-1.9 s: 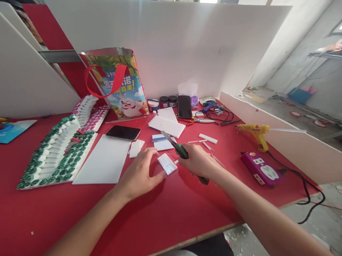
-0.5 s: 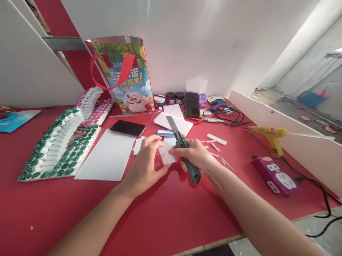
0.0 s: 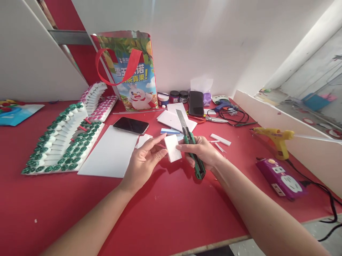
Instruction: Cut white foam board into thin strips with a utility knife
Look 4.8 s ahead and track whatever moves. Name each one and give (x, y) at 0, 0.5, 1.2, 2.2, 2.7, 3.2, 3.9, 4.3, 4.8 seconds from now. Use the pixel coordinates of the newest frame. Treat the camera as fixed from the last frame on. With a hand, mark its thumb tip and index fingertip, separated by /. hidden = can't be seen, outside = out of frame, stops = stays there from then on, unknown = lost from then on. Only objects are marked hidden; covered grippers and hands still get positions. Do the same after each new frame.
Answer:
green and black utility knife: (190, 144) (187, 146) (186, 148) (190, 148) (190, 144) (188, 145) (176, 145) (189, 141) (182, 145)
small white foam board piece: (173, 148) (169, 150) (169, 152) (173, 151) (173, 147) (171, 148) (167, 144) (163, 145) (166, 146)
left hand: (167, 149)/(166, 135) (161, 146)/(161, 140) (162, 146)/(163, 138) (167, 163)/(175, 141) (164, 148)/(165, 133) (168, 150)/(168, 136) (168, 149)/(163, 141) (163, 145)/(162, 139) (168, 148)/(168, 137)
right hand: (177, 147)/(179, 146) (173, 149)/(176, 148) (172, 151)/(174, 151) (176, 151)/(179, 152) (177, 147)/(178, 147) (174, 148)/(178, 146) (173, 150)/(178, 150) (176, 144)/(178, 142) (168, 150)/(175, 151)

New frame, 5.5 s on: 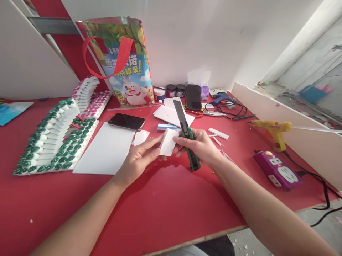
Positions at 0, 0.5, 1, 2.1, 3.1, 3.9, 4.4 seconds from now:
green and black utility knife: (187, 135) (184, 135) (181, 136) (188, 140) (185, 147) (183, 139) (186, 141)
small white foam board piece: (169, 142) (168, 145) (166, 148) (173, 150) (170, 153) (169, 153) (174, 155)
left hand: (161, 148)/(166, 134) (161, 148)/(162, 135) (160, 145)/(161, 139) (164, 145)/(169, 139) (165, 145)/(168, 142) (163, 152)/(171, 142) (173, 166)/(172, 156)
right hand: (173, 138)/(176, 141) (170, 141)/(176, 143) (168, 144)/(175, 146) (174, 143)/(182, 147) (169, 146)/(173, 149) (171, 152)/(177, 152) (174, 147)/(184, 156)

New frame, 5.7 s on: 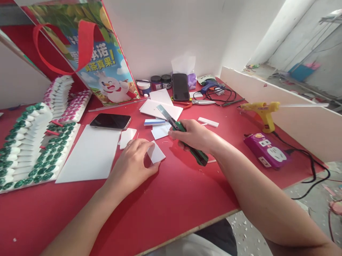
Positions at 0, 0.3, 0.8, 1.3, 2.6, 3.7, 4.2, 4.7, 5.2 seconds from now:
green and black utility knife: (182, 134) (181, 138) (184, 162) (177, 151) (182, 155) (169, 153) (179, 157) (176, 153) (190, 171)
small white foam board piece: (156, 153) (157, 152) (156, 151) (153, 145) stops
left hand: (158, 159)/(155, 146) (159, 159)/(157, 152) (158, 158)/(158, 150) (155, 152)/(154, 145) stops
right hand: (171, 135)/(177, 138) (175, 139)/(175, 140) (174, 157)/(162, 143) (166, 147)/(158, 141) (174, 153)/(163, 151) (193, 171)/(171, 151) (192, 168)/(173, 147) (167, 149)/(157, 138) (186, 168)/(169, 150)

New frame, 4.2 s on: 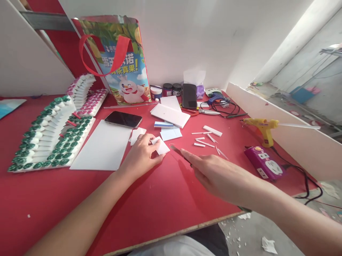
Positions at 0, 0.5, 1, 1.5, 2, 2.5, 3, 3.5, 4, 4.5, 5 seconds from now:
green and black utility knife: (184, 158) (181, 155) (193, 173) (196, 145) (176, 137) (196, 124) (182, 132) (182, 132) (185, 137) (174, 151) (176, 152)
small white foam board piece: (161, 146) (160, 145) (160, 145) (159, 140) (160, 139) (159, 139) (166, 146) (167, 147) (159, 149) stops
left hand: (162, 151)/(163, 144) (161, 151)/(162, 146) (163, 151)/(162, 144) (159, 149)/(155, 124) (160, 148)/(158, 119) (160, 149)/(153, 119) (163, 156)/(165, 128) (164, 157)/(169, 131) (161, 156)/(159, 138) (161, 154)/(158, 144) (160, 155)/(156, 145)
right hand: (196, 169)/(180, 149) (174, 150)/(165, 139) (190, 169)/(175, 151) (180, 141)/(184, 142) (160, 139)/(170, 140) (185, 127)/(192, 130) (171, 136)/(175, 138) (174, 139)/(178, 141) (182, 142)/(185, 142) (176, 153)/(170, 150) (177, 161)/(164, 142)

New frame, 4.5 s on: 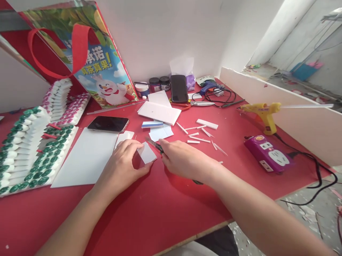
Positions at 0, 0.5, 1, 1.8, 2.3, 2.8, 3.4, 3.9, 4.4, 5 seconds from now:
green and black utility knife: (165, 153) (166, 154) (167, 156) (166, 124) (172, 129) (171, 132) (169, 139) (166, 131) stops
small white foam board piece: (147, 153) (146, 152) (143, 154) (117, 138) (110, 134) (119, 138) (75, 121) (126, 148) (115, 141) (116, 128)
left hand: (150, 159)/(146, 147) (150, 159)/(144, 149) (152, 159)/(145, 147) (117, 135)/(129, 131) (108, 130)/(120, 134) (133, 145)/(122, 127) (95, 127)/(85, 117) (144, 157)/(141, 131) (137, 148)/(129, 123) (129, 144)/(115, 121)
right hand: (167, 155)/(161, 152) (168, 164)/(153, 144) (182, 164)/(163, 146) (159, 119)/(166, 129) (168, 123)/(164, 126) (167, 136)/(162, 129) (182, 145)/(177, 144) (169, 138)/(167, 133) (167, 138)/(167, 132) (166, 138)/(169, 133)

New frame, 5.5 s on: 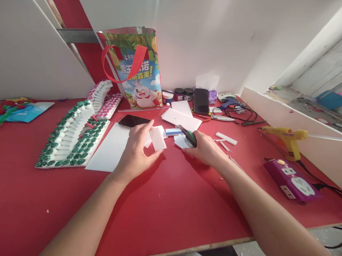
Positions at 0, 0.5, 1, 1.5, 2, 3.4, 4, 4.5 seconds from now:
green and black utility knife: (190, 137) (201, 139) (195, 144) (190, 150) (190, 150) (189, 142) (193, 142) (199, 139)
small white foam board piece: (158, 139) (163, 141) (168, 144) (172, 146) (174, 148) (173, 142) (166, 139) (163, 137)
small white foam board piece: (181, 142) (188, 136) (185, 138) (180, 145) (177, 148) (176, 142) (179, 140) (184, 135)
left hand: (162, 148)/(157, 120) (164, 150)/(163, 124) (170, 155)/(166, 126) (176, 159)/(169, 128) (175, 160)/(176, 136) (172, 148)/(171, 140) (166, 144)/(161, 147) (163, 144)/(158, 144)
right hand: (185, 149)/(192, 143) (187, 139)/(195, 139) (180, 141)/(187, 143) (180, 147)/(180, 149) (177, 150)/(181, 151) (173, 145)/(183, 144) (180, 142)/(188, 143) (185, 136)/(192, 137)

